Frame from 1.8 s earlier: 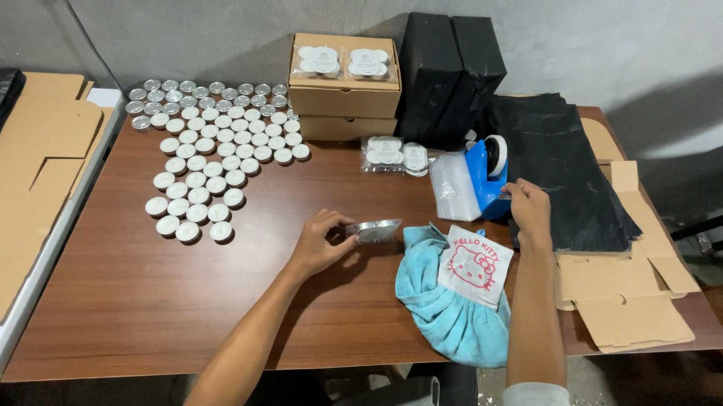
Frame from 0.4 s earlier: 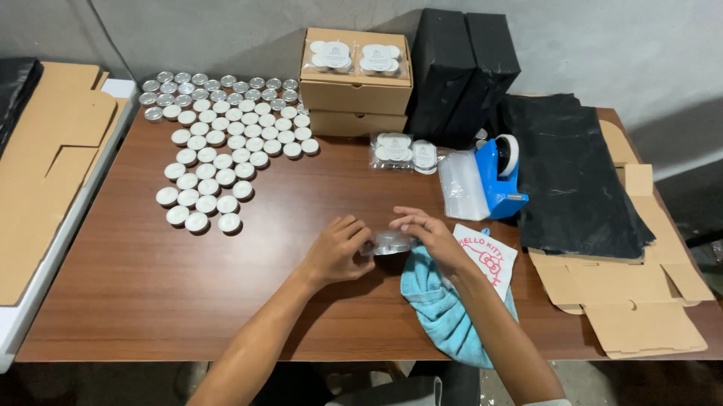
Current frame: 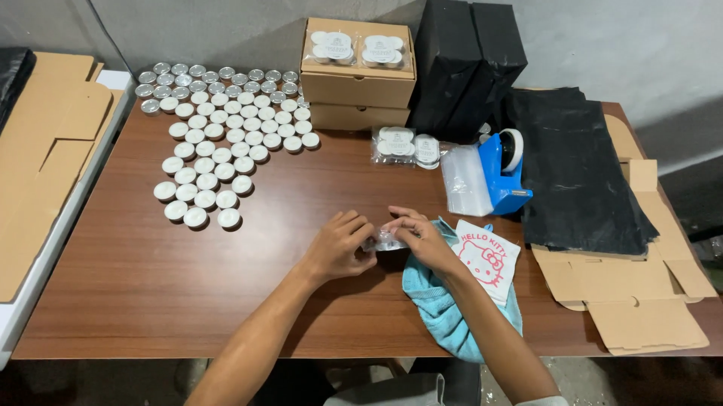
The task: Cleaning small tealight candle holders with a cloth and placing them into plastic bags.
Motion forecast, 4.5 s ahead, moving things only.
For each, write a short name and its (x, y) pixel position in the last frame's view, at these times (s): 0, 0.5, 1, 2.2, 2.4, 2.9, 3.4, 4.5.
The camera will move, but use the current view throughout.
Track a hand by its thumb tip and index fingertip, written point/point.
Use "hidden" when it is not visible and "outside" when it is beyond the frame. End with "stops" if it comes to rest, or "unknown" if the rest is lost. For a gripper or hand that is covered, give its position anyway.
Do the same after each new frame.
clear plastic bag of tealights: (385, 239) (385, 238) (387, 226) (395, 138) stops
white tealight candle: (242, 184) (242, 184) (242, 184) (242, 184) (242, 184) (242, 184) (246, 181) (385, 208)
left hand: (378, 254)/(369, 242) (376, 254)/(366, 240) (366, 222)/(364, 202) (341, 207)/(339, 193) (339, 206)/(339, 194) (324, 197)/(322, 189) (257, 192)/(241, 192) (389, 220)/(380, 202)
right hand: (393, 234)/(384, 231) (386, 245)/(378, 226) (395, 228)/(400, 215) (406, 181)/(416, 179) (433, 210)/(455, 218) (441, 216)/(441, 218) (447, 228)/(450, 229) (413, 209)/(395, 202)

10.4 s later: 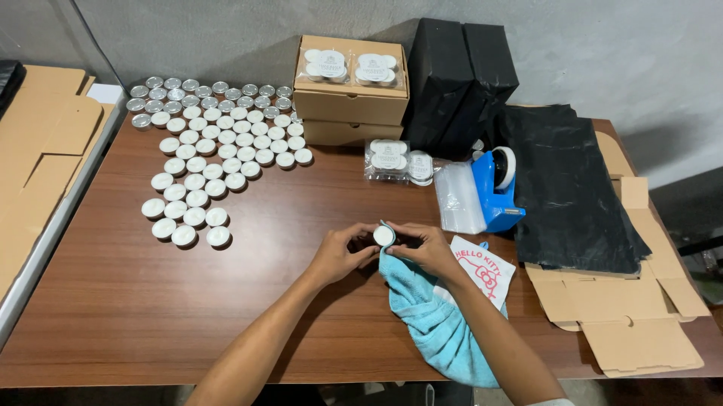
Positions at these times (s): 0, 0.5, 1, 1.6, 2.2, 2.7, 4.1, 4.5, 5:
left hand: (379, 249)/(380, 230) (374, 244)/(380, 225) (376, 242)/(381, 224) (375, 245)/(376, 222) (376, 247)/(379, 225) (374, 246)/(381, 224) (372, 241)/(380, 221) (366, 242)/(378, 217) (374, 247)/(378, 228)

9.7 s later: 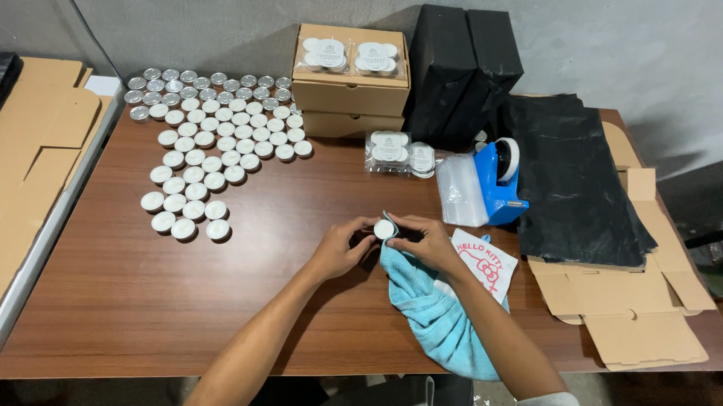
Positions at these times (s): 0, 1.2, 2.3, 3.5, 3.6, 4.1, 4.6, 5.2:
white tealight candle: (384, 229) (384, 234) (378, 224) (373, 177) stops
white tealight candle: (234, 174) (234, 174) (234, 174) (234, 174) (234, 174) (302, 190) (368, 219) (378, 233)
left hand: (375, 236)/(380, 222) (380, 244)/(381, 225) (376, 237)/(369, 220) (297, 197)/(275, 182) (277, 194)/(250, 182) (317, 210)/(303, 196) (368, 239)/(355, 207) (380, 245)/(376, 221)
right hand: (386, 243)/(384, 214) (393, 232)/(385, 220) (398, 220)/(396, 218) (401, 222)/(398, 216) (400, 221)/(396, 215) (400, 223)/(395, 216) (408, 222)/(395, 211) (391, 240)/(386, 214)

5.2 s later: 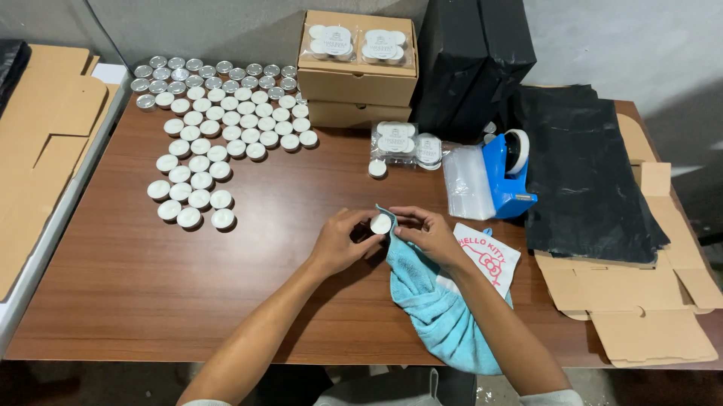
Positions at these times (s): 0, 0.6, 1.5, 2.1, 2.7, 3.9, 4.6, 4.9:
right hand: (394, 232)/(389, 206) (387, 242)/(386, 210) (384, 243)/(383, 213) (383, 239)/(381, 212) (382, 242)/(379, 215) (383, 244)/(381, 216) (387, 237)/(384, 218) (389, 236)/(385, 220)

